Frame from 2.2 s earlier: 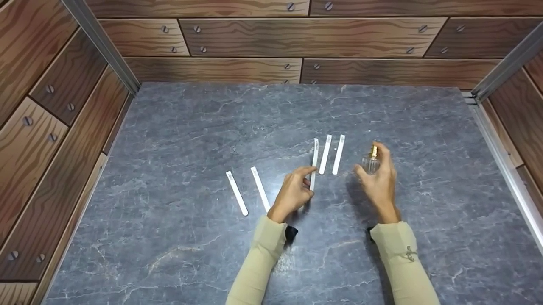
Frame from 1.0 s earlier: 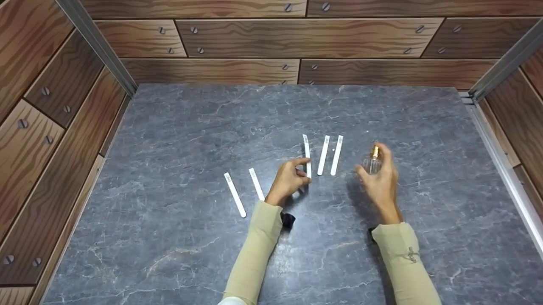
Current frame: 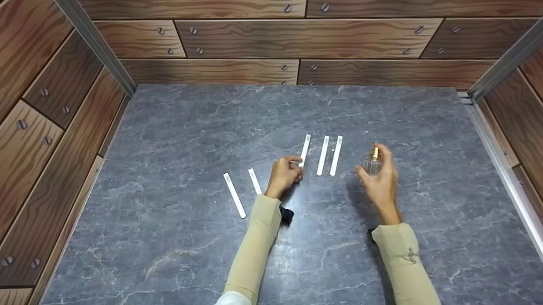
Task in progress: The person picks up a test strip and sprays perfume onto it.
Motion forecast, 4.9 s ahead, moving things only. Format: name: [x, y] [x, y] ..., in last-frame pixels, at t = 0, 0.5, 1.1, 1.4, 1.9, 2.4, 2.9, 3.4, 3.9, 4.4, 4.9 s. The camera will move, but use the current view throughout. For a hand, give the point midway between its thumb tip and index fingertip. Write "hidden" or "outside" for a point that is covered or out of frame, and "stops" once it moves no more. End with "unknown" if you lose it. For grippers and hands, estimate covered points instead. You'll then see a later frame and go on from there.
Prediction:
white paper test strip: [257, 188] [257, 188] [257, 188] [257, 188] [257, 188] [257, 188] [258, 191] [263, 189] [265, 188] [271, 182] [273, 173]
left hand: [309, 170] [301, 170] [287, 172] [277, 178] [268, 185] [263, 190] [266, 191] [265, 192] [269, 197] [276, 193] [282, 188]

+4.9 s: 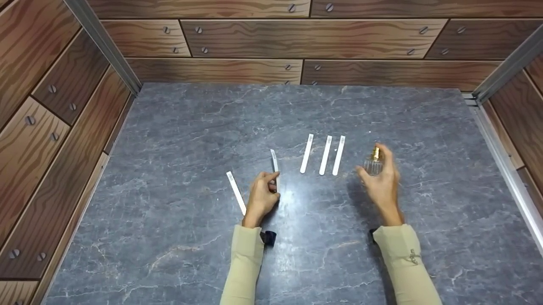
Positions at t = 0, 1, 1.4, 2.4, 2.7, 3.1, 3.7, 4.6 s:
white paper test strip: [276, 171] [297, 169] [302, 169] [309, 169] [308, 166] [303, 164] [296, 159] [293, 155]
glass perfume bottle with gold sprayer: [373, 164] [367, 165] [364, 165] [362, 165] [364, 163] [367, 163] [370, 163] [372, 164]
left hand: [285, 187] [302, 187] [306, 187] [314, 186] [312, 183] [309, 180] [305, 175] [302, 171]

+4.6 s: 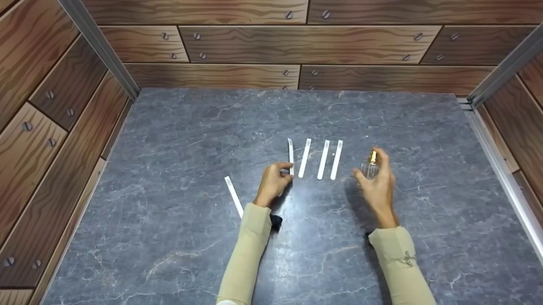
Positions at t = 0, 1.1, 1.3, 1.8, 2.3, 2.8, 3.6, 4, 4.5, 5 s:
left hand: [300, 175] [294, 168] [293, 169] [290, 169] [282, 171] [273, 177] [257, 188] [250, 191] [246, 195] [246, 199]

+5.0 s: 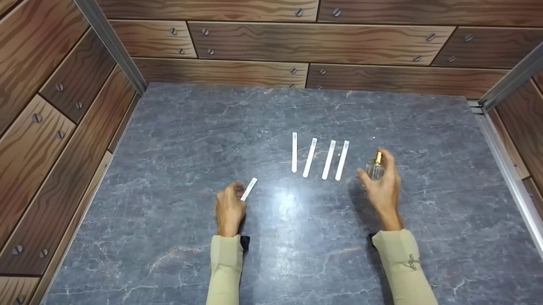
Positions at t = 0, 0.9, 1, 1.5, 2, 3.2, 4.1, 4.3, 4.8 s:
white paper test strip: [245, 195] [252, 197] [253, 198] [254, 201] [263, 196] [288, 187] [304, 183] [308, 184] [313, 180]
glass perfume bottle with gold sprayer: [375, 169] [379, 170] [377, 170] [378, 171] [379, 170] [380, 170] [376, 170] [372, 171] [362, 171]
left hand: [250, 197] [250, 203] [250, 204] [251, 206] [262, 203] [291, 194] [303, 194] [306, 193] [311, 190]
right hand: [374, 164] [376, 165] [377, 165] [378, 166] [378, 166] [379, 165] [374, 165] [371, 165] [361, 167]

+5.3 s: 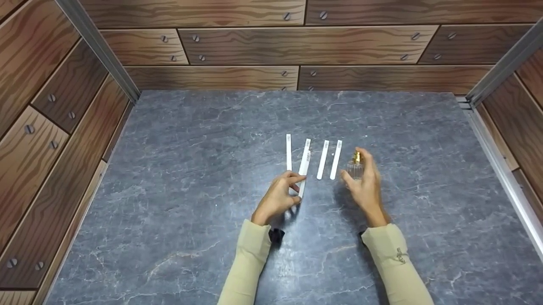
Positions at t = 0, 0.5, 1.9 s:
white paper test strip: [304, 175] [304, 175] [274, 156]
left hand: [309, 190] [308, 189] [283, 172]

